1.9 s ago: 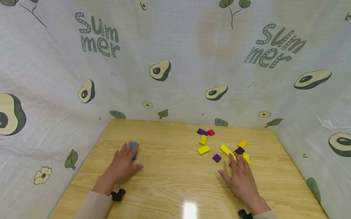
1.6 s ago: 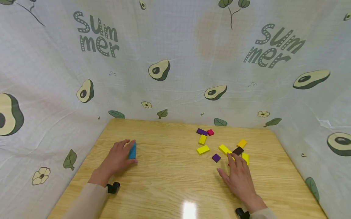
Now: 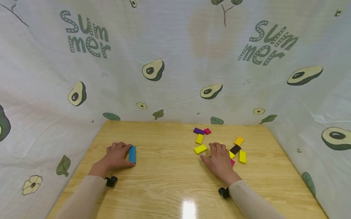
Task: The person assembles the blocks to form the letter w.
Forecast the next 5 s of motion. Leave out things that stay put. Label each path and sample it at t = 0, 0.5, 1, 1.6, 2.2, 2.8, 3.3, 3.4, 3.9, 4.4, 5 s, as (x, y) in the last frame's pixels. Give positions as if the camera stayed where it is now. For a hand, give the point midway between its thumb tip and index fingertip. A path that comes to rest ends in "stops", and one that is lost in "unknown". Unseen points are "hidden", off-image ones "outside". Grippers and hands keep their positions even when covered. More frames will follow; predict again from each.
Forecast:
blue rectangular block: (132, 155) (141, 159) (155, 162) (159, 163) (163, 164) stops
short yellow rectangular block: (201, 149) (201, 149) (199, 149) (199, 149) (199, 149) (198, 150) (196, 150) (196, 150) (195, 150) (194, 150) (188, 147)
left hand: (132, 157) (142, 161) (156, 164) (160, 166) (162, 167) stops
right hand: (207, 152) (203, 151) (203, 152) (203, 153) (203, 153) (202, 153) (201, 152) (201, 153) (199, 152) (199, 153) (192, 150)

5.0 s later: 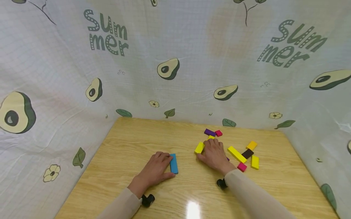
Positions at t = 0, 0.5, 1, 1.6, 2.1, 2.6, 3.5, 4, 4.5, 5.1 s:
short yellow rectangular block: (199, 148) (183, 144) (174, 143) (172, 145) (171, 146) stops
left hand: (174, 168) (174, 168) (174, 168) (174, 168) (174, 168) (174, 167) (175, 166) (174, 164) (173, 159) (174, 159)
right hand: (203, 151) (185, 146) (176, 145) (173, 147) (173, 148) (174, 150) stops

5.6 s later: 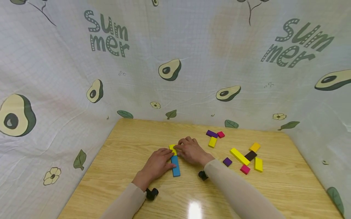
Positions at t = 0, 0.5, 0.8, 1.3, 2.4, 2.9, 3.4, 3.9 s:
right hand: (177, 153) (181, 151) (190, 154) (207, 161) (233, 164) stops

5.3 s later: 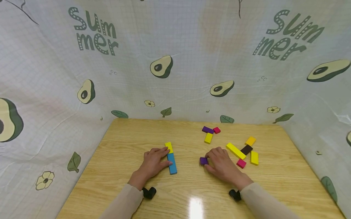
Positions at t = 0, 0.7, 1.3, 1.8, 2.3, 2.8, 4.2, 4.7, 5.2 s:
purple square block: (203, 161) (197, 164) (186, 172) (183, 175) stops
right hand: (207, 164) (200, 167) (188, 174) (186, 177) (184, 178) (184, 179) (183, 179) (183, 178) (193, 164)

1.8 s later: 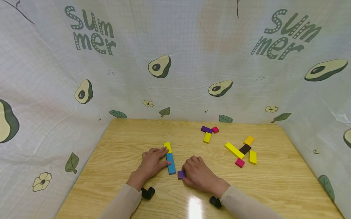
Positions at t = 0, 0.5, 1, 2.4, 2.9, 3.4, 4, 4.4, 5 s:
right hand: (185, 177) (183, 178) (183, 178) (182, 179) (182, 178) (192, 163) (211, 140) (209, 141) (207, 146)

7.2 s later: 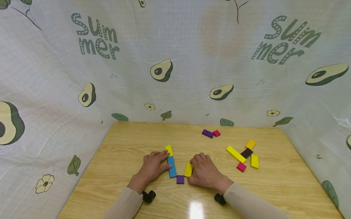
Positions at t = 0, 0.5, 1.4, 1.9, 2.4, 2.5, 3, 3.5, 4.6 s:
right hand: (191, 174) (191, 174) (191, 174) (191, 173) (191, 169) (193, 165) (206, 145) (210, 135) (211, 136)

